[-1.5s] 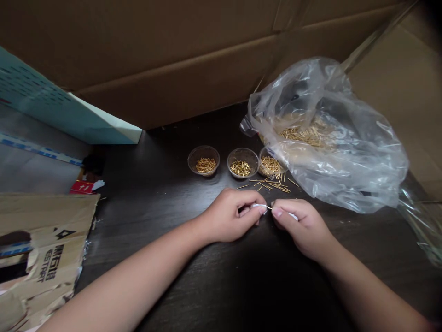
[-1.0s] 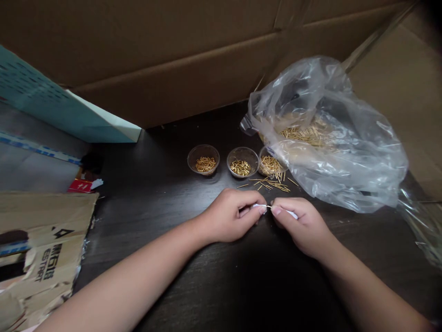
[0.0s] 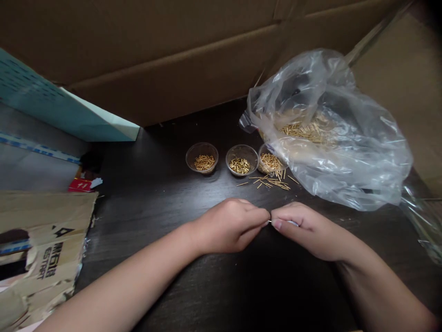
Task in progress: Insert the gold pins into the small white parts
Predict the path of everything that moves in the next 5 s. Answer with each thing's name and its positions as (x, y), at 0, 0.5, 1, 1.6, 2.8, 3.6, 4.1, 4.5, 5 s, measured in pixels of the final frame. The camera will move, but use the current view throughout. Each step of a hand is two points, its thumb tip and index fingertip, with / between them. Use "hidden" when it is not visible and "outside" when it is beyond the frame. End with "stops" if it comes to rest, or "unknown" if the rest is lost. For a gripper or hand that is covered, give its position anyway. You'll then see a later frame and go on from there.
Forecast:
short white part: hidden hidden (269, 216) (270, 216) (257, 205) (260, 210) (259, 208) (259, 206) (257, 204)
long white part: (291, 223) (292, 227) hidden hidden (282, 198) hidden hidden hidden hidden
gold pin: (270, 221) (272, 219) (275, 216) (272, 209) (265, 203) (263, 207) stops
left hand: (263, 225)/(260, 234) (262, 226)/(261, 236) (270, 219)/(272, 224) (267, 218)/(262, 223) (265, 207)/(263, 213) (260, 212)/(258, 222) (257, 213)/(257, 221) (262, 208)/(262, 213) (254, 209)/(254, 217)
right hand: (269, 222)/(293, 235) (268, 227)/(291, 240) (278, 214)/(293, 236) (272, 207)/(280, 227) (266, 203)/(284, 214) (265, 211)/(283, 220) (262, 210)/(284, 220) (263, 208)/(283, 215) (264, 209)/(276, 219)

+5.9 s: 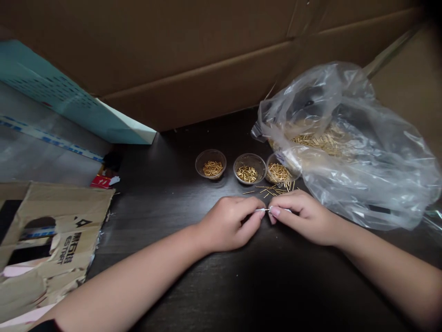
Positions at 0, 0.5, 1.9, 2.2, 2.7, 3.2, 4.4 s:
long white part: (282, 211) (270, 214) (272, 212) (276, 210) (276, 210) (276, 209) (270, 213)
left hand: (263, 215)/(267, 215) (263, 216)/(264, 220) (266, 216)/(268, 216) (263, 211)/(263, 211) (263, 210)/(263, 210) (264, 211)/(266, 212) (243, 197)/(247, 202)

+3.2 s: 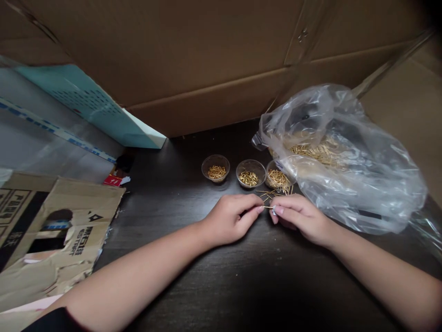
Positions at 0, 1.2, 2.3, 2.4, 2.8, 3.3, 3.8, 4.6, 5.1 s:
long white part: (274, 210) (269, 214) (254, 213) (254, 213) (257, 208) (260, 203) (263, 198) (259, 202) (260, 203)
gold pin: (268, 207) (266, 210) (251, 207) (251, 207) hidden hidden hidden hidden hidden
left hand: (263, 211)/(265, 213) (244, 195)/(247, 200) (220, 166)/(221, 167) (220, 168)/(217, 168) (259, 211)/(260, 210) (262, 221)/(261, 217) (261, 217)/(259, 212) stops
right hand: (273, 207)/(277, 227) (266, 211)/(276, 227) (254, 211)/(258, 224) (254, 211)/(259, 224) (257, 207)/(256, 217) (260, 202)/(262, 215) (265, 196)/(261, 210) (259, 203)/(259, 217) (261, 204)/(263, 219)

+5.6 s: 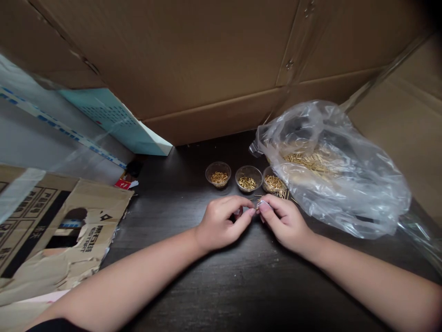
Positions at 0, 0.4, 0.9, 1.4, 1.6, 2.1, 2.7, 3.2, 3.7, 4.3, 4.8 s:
long white part: (259, 205) (258, 206) (258, 202) (258, 200) (258, 201) (260, 202) (267, 210) (271, 206) (273, 210) stops
left hand: (253, 213)/(253, 211) (253, 211)/(254, 208) (252, 212)/(255, 207) (257, 215)/(256, 206) (255, 215)/(254, 209) (253, 214)/(257, 208) (251, 214)/(255, 211) (250, 207)/(252, 196) (256, 210)/(255, 210) stops
right hand: (260, 205)/(262, 218) (256, 207)/(257, 218) (256, 204)/(260, 220) (256, 202)/(255, 215) (255, 203)/(254, 215) (257, 204)/(252, 215) (255, 208)/(254, 218) (261, 203)/(261, 213) (262, 207)/(264, 219) (261, 208)/(263, 220) (260, 208)/(261, 218)

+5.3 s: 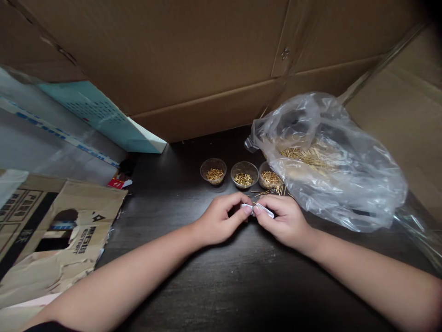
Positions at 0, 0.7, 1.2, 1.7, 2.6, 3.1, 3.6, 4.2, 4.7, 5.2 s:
long white part: (265, 210) (263, 207) (272, 209) (271, 211) (257, 211) (271, 213) (269, 213) (256, 212) stops
left hand: (253, 210)/(253, 212) (254, 210)/(250, 223) (252, 208)/(247, 221) (252, 208)/(247, 221) (251, 206)/(247, 219) (252, 210)/(250, 219) (251, 207)/(248, 218) (252, 206)/(248, 217) (252, 207)/(248, 218) (246, 213)/(245, 220)
right hand: (254, 208)/(257, 219) (252, 207)/(253, 221) (254, 207)/(270, 224) (253, 209)/(271, 224) (254, 213)/(268, 225) (255, 212)/(272, 223) (254, 211)/(270, 222) (254, 212)/(266, 226) (252, 212)/(263, 224) (256, 212)/(262, 223)

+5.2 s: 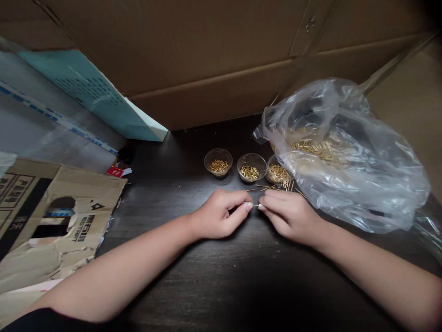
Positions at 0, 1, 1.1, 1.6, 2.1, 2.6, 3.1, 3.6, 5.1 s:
right hand: (262, 207)/(268, 218) (260, 208)/(268, 218) (260, 211)/(269, 221) (261, 209)/(269, 220) (261, 208)/(270, 219) (260, 209)/(271, 220) (260, 210)/(275, 221) (264, 208)/(280, 220) (262, 208)/(275, 219)

